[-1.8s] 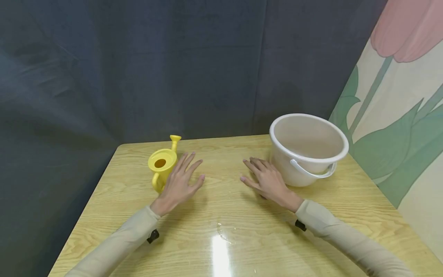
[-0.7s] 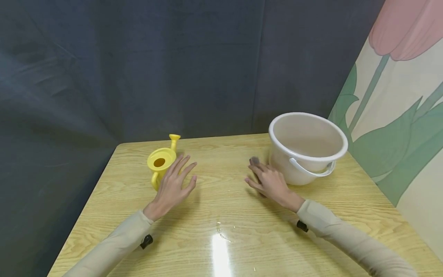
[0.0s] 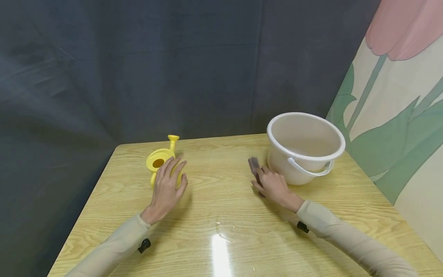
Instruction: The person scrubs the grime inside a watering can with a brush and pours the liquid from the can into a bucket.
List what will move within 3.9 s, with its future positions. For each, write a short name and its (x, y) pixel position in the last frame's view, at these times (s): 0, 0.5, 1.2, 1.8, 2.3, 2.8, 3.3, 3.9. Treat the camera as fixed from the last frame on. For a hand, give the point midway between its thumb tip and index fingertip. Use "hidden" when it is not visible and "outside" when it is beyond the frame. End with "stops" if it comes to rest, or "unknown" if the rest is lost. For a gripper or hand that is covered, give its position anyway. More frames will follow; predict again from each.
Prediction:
left hand: (190, 169) (183, 168) (174, 166) (168, 167) (166, 171) (159, 173) (157, 174) (156, 176)

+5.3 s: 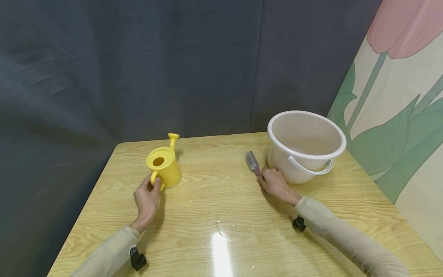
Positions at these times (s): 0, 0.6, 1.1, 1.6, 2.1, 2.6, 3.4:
purple-brown scrub brush: (256, 168) (254, 167) (251, 166) (251, 165) (251, 164) stops
left hand: (160, 177) (161, 174) (161, 175) (160, 174) (159, 172) (157, 171) (153, 166)
right hand: (266, 179) (266, 173) (264, 172) (264, 171) (265, 170) (265, 169) (262, 168)

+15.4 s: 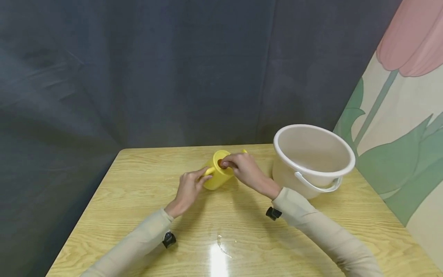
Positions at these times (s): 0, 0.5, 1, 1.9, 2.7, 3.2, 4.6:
right hand: (227, 164) (234, 156) (231, 163) (235, 159) (235, 167) (239, 163) (234, 166)

